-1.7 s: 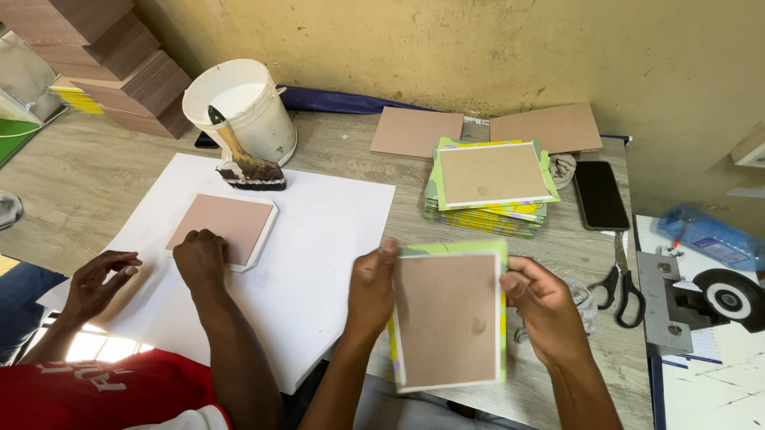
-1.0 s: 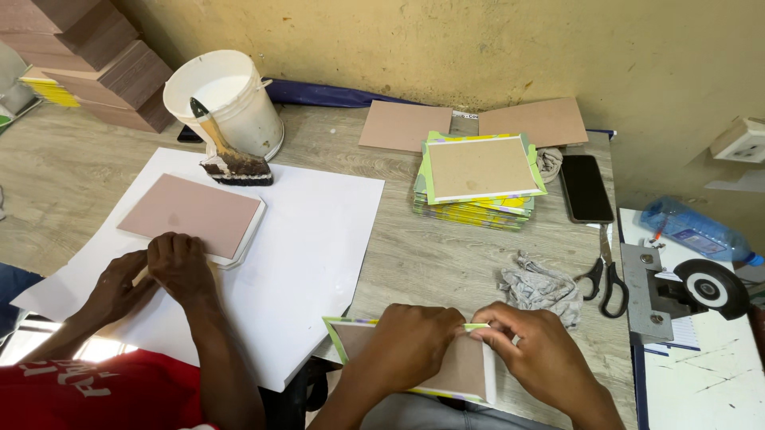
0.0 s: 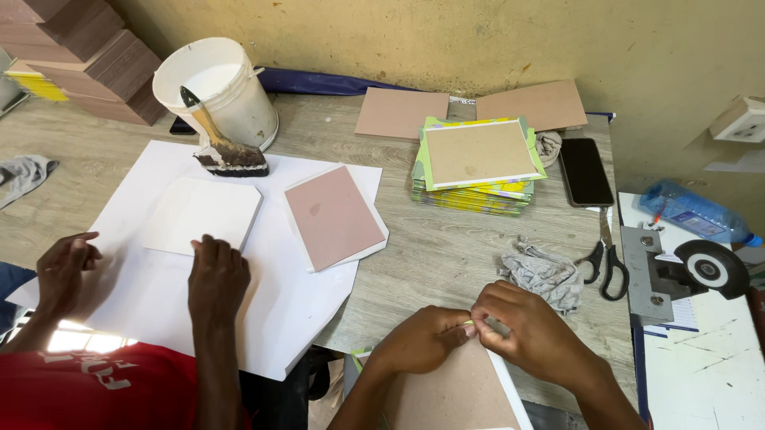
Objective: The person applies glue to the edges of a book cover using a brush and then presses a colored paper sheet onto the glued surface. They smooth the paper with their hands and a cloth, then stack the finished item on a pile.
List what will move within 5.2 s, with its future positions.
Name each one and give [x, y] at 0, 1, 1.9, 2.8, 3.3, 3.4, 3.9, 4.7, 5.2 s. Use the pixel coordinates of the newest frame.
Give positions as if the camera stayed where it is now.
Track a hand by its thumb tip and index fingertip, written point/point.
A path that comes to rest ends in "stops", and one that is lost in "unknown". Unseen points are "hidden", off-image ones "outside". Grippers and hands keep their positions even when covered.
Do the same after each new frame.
green paper-wrapped cover board: [448, 394] [465, 334] [518, 392] [513, 365] [446, 348] [443, 359] [445, 309] [441, 313] [435, 329]
crumpled grey cloth: [541, 275] [541, 275] [541, 275] [541, 275] [541, 275] [541, 275] [541, 275] [541, 275] [437, 245]
left hand: [474, 328]/[462, 346] [390, 260]/[421, 273] [485, 330]/[492, 332] [402, 293]/[462, 303] [404, 297]/[393, 318] [409, 304]/[396, 320] [426, 276]/[419, 249] [436, 289]/[449, 258] [425, 299]/[432, 295]
right hand: [478, 326]/[479, 332] [514, 311]/[538, 348] [494, 337]/[492, 343] [535, 314]/[522, 315] [496, 306]/[481, 304] [485, 319]/[474, 321] [482, 258]/[476, 253] [461, 323]/[461, 292] [431, 269]/[427, 274]

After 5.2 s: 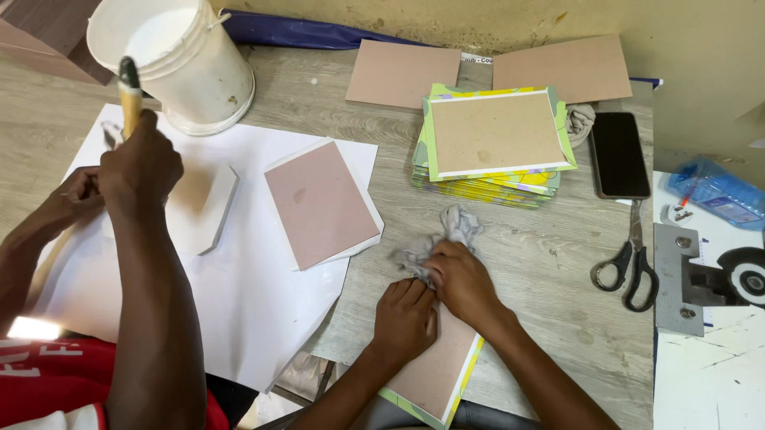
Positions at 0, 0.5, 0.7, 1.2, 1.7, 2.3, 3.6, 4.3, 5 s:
green paper-wrapped cover board: [435, 351] [431, 351] [431, 344] [424, 350] [421, 353] [416, 360] [464, 293] [454, 321] [433, 280]
crumpled grey cloth: [440, 242] [428, 239] [494, 278] [565, 299] [595, 339] stops
left hand: [424, 306]/[432, 303] [416, 306]/[426, 306] [406, 311]/[419, 309] [330, 350]/[345, 350] [346, 359]/[353, 387] [316, 345]/[330, 366] [390, 360]/[405, 378] [367, 339]/[384, 325] [449, 377]/[473, 377]
right hand: [432, 268]/[426, 273] [425, 271]/[423, 268] [504, 310]/[502, 312] [565, 317]/[605, 294] [481, 295]/[495, 323] [490, 327]/[466, 352] [556, 321]/[538, 342] [541, 340]/[528, 328] [493, 336]/[492, 346]

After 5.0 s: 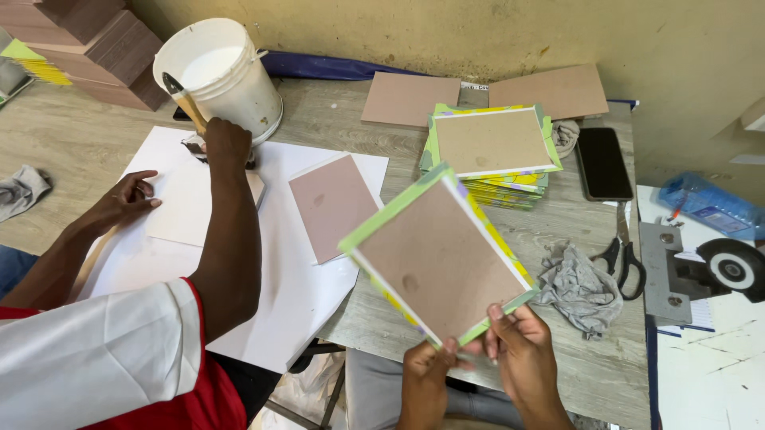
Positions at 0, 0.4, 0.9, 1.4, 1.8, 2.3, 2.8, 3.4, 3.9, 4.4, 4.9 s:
green paper-wrapped cover board: [439, 259] [460, 290] [485, 304] [515, 313] [517, 252] [449, 283] [512, 208] [491, 152] [429, 280] [449, 292] [462, 295]
green paper-wrapped cover board: [493, 141] [493, 141] [493, 141] [493, 141] [493, 141] [493, 141] [493, 141] [455, 202] [421, 256] [448, 289] [461, 299]
left hand: [454, 341]/[476, 345] [506, 383]/[514, 416] [482, 405]/[494, 358] [407, 305]/[424, 331] [459, 337]/[475, 356] [386, 324]/[417, 365] [355, 310]/[389, 315] [387, 310]/[408, 317] [380, 296]/[374, 281] [391, 305]/[396, 300] [391, 307]/[395, 307]
right hand: [493, 309]/[493, 320] [564, 291]/[548, 324] [590, 298]/[567, 309] [621, 310]/[604, 316] [491, 317]/[508, 346] [448, 361]/[449, 376] [572, 250]/[569, 225] [548, 169]/[561, 151] [494, 291]/[486, 283] [500, 289]/[496, 282] [512, 293]/[511, 286]

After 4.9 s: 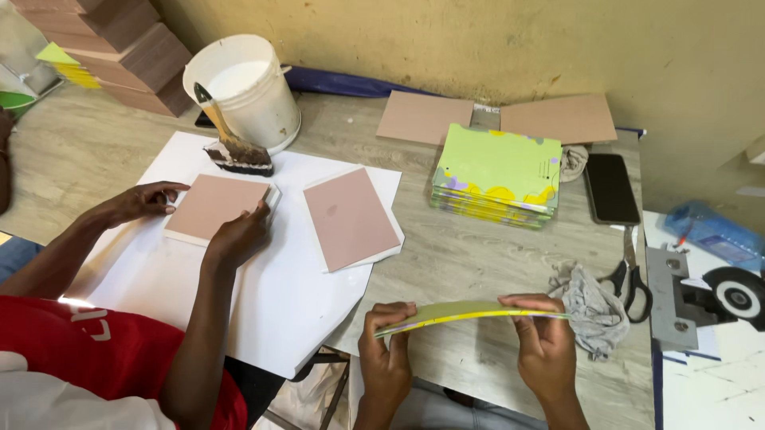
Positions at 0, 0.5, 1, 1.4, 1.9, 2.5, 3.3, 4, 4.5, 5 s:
green paper-wrapped cover board: [469, 312] [431, 290] [482, 244] [519, 171] stops
pinkish board with white paper flaps: [351, 219] [351, 219] [351, 219] [351, 219] [367, 224] [463, 358] [461, 311] [457, 329] [454, 340] [453, 337]
crumpled grey cloth: [592, 308] [592, 308] [592, 308] [592, 308] [592, 308] [592, 308] [592, 308] [592, 308] [529, 271] [534, 275]
left hand: [400, 319]/[405, 319] [387, 308]/[381, 297] [330, 287]/[330, 276] [313, 271]/[305, 263] [367, 262]/[366, 250] [415, 308]/[435, 318] [421, 266]/[425, 254] [469, 302]/[484, 284] [466, 312]/[471, 309] [468, 309]/[470, 283]
right hand: [519, 312]/[518, 305] [498, 326]/[497, 349] [554, 281]/[532, 314] [583, 236]/[547, 249] [481, 299]/[466, 309] [477, 328]/[481, 293] [499, 295]/[511, 275] [535, 328]/[554, 296] [520, 314]/[510, 314] [525, 319]/[509, 320]

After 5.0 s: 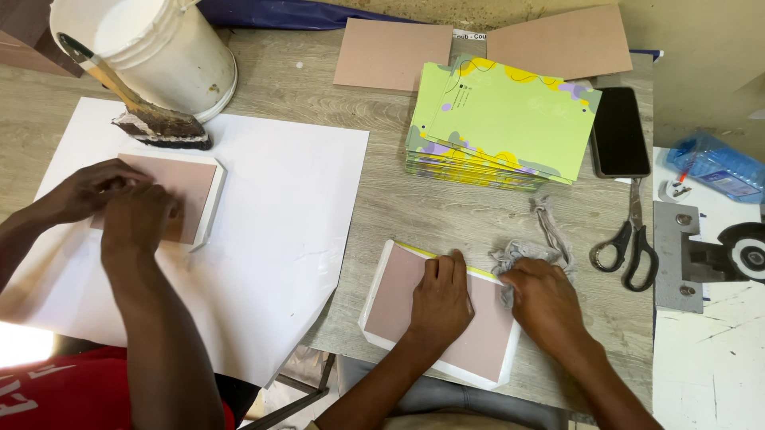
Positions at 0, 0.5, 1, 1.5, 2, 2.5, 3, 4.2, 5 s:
pinkish board with white paper flaps: [441, 313] [443, 315] [440, 312] [443, 311] [459, 321] [437, 315] [430, 319] [452, 295] [452, 315]
crumpled grey cloth: [534, 253] [501, 246] [495, 244] [450, 220] [604, 257] [596, 264] [596, 264] [596, 264] [475, 227]
left hand: [457, 283]/[457, 255] [457, 284]/[441, 249] [458, 280]/[421, 244] [443, 278]/[428, 273] [407, 292]/[402, 272] [423, 371]/[435, 375] [417, 362]/[422, 339] [402, 255]/[422, 232] [453, 305]/[470, 288]
right hand: [519, 288]/[502, 289] [480, 277]/[461, 268] [479, 278]/[464, 272] [443, 256]/[432, 261] [561, 283]/[569, 255] [462, 255]/[456, 242] [456, 272]/[451, 258] [490, 271]/[504, 259] [472, 254]/[461, 255]

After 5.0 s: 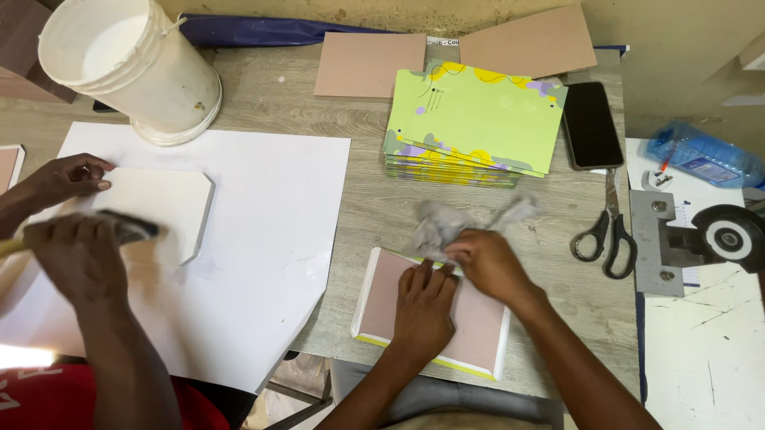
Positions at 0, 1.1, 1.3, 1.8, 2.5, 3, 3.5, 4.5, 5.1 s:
pinkish board with white paper flaps: [433, 313] [430, 312] [428, 310] [427, 315] [429, 315] [437, 328] [486, 370] [479, 392] [445, 360]
crumpled grey cloth: [452, 227] [461, 239] [474, 244] [369, 215] [522, 224] [539, 250] stops
left hand: [436, 304]/[450, 286] [438, 293]/[420, 257] [440, 290]/[411, 258] [408, 287]/[404, 286] [400, 286]/[393, 270] [388, 280]/[365, 256] [406, 307]/[408, 316] [409, 338]/[443, 337] [401, 337]/[392, 378]
right hand: [452, 253]/[441, 255] [479, 270]/[484, 286] [499, 276]/[501, 290] [399, 247]/[390, 246] [514, 244]/[511, 226] [382, 255]/[395, 268] [415, 308]/[424, 325] [455, 334]/[459, 342] [517, 326]/[506, 267]

